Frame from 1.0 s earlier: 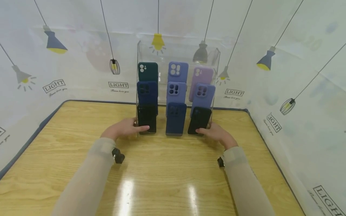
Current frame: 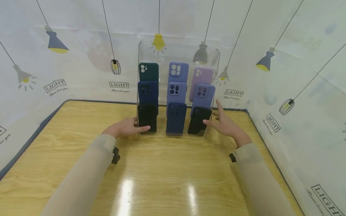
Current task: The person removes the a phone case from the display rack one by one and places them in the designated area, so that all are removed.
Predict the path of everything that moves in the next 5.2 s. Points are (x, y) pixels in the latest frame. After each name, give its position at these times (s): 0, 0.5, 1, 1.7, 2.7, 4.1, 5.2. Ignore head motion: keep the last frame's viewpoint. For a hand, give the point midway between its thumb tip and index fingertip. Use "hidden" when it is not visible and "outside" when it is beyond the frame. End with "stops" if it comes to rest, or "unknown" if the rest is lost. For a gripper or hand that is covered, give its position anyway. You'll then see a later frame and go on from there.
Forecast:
black phone case: (200, 121) (200, 121) (198, 123) (197, 123) (163, 135) (138, 156) (136, 156)
right hand: (208, 109) (207, 112) (204, 112) (204, 113) (170, 119) (148, 139) (155, 124)

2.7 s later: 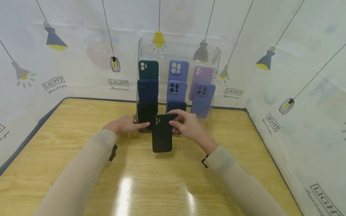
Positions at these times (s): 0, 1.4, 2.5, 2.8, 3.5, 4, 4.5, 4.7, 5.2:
black phone case: (163, 133) (137, 154) stops
navy blue phone case: (176, 108) (176, 108) (176, 108) (176, 108) (179, 116) (177, 117) stops
right hand: (169, 118) (147, 138) (155, 123) (165, 110) (178, 105) (178, 108) (178, 112) stops

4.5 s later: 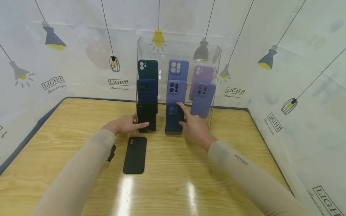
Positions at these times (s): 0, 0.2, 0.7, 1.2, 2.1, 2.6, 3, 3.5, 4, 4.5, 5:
navy blue phone case: (175, 118) (175, 118) (174, 119) (171, 112) (162, 124) (159, 145) (157, 156) (154, 158) stops
right hand: (178, 112) (178, 113) (179, 114) (176, 107) (168, 116) (163, 133) (162, 142) (159, 144) (160, 143) (160, 142) (161, 141)

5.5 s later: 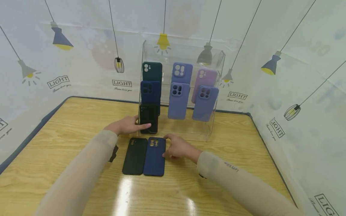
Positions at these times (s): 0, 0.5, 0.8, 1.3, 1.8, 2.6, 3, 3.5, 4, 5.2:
black phone case: (149, 119) (149, 119) (149, 119) (149, 119) (149, 119) (150, 117) (165, 99) (174, 119) (175, 144) (175, 157)
right hand: (164, 145) (163, 145) (162, 141) (157, 112) (155, 111) (158, 110) (173, 95) (180, 111) (180, 134) (180, 145)

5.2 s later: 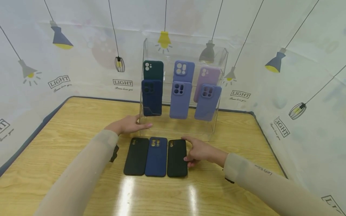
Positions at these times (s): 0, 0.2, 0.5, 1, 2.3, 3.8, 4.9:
right hand: (182, 145) (182, 146) (182, 146) (182, 146) (193, 109) (212, 93) (210, 97)

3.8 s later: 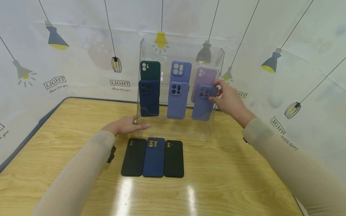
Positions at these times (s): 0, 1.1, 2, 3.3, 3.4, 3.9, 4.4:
lavender phone case: (204, 103) (201, 104) (201, 100) (196, 136) (196, 137) (195, 146) (195, 154)
right hand: (209, 93) (207, 97) (207, 92) (201, 124) (201, 125) (200, 133) (199, 139)

